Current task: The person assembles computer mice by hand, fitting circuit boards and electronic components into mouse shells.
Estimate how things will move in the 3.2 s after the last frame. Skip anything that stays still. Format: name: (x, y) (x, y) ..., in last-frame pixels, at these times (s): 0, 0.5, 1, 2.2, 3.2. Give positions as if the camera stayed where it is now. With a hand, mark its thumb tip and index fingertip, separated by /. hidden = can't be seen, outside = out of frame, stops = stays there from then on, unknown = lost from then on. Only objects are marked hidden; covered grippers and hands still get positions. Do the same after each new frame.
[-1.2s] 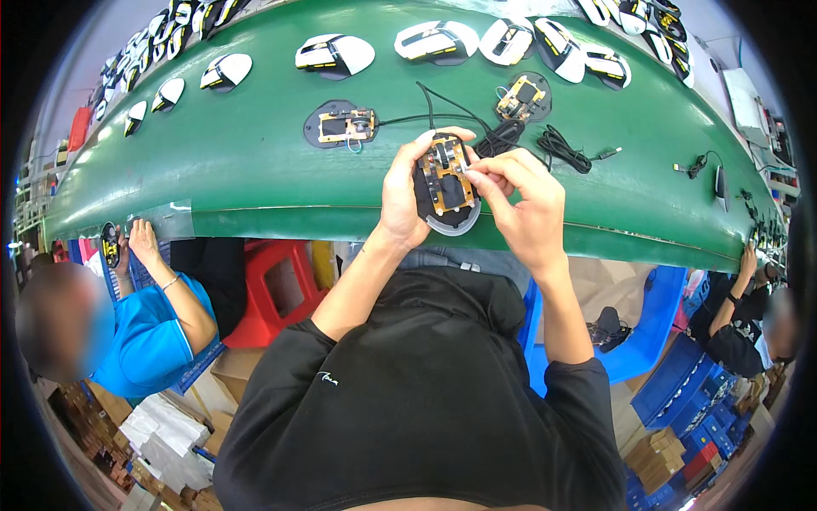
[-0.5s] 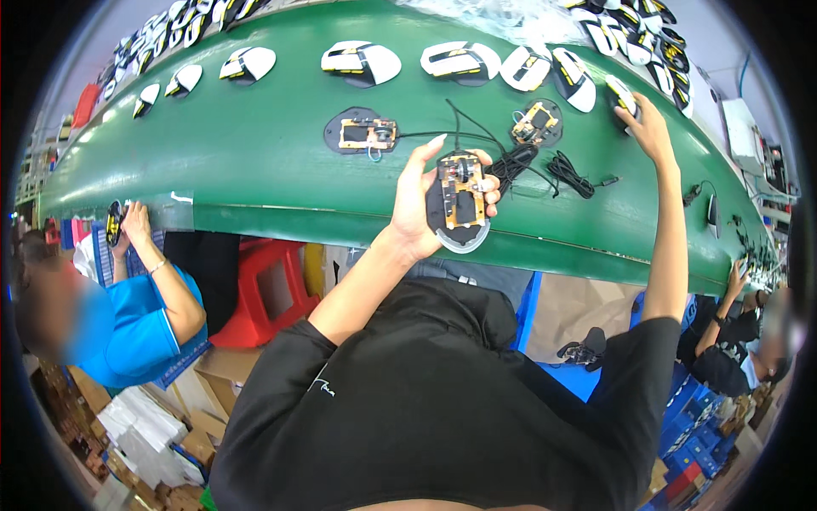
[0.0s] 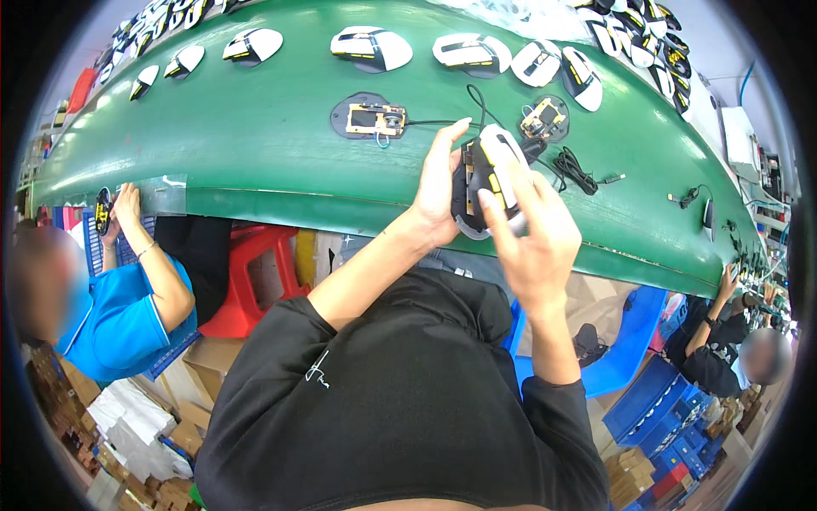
wired black mouse base with circuit board: (472, 192) (479, 185) (464, 199) (708, 219) (679, 269)
white, black and yellow mouse top shell: (503, 172) (490, 174) (486, 191) (717, 215) (693, 272)
left hand: (457, 125)/(503, 147) (492, 148)/(502, 131) (454, 168)/(477, 145) (587, 156)/(579, 115) (607, 163)/(607, 159)
right hand: (492, 196)/(510, 162) (478, 205)/(502, 166) (478, 230)/(517, 183) (732, 263)/(739, 241) (699, 312)/(708, 285)

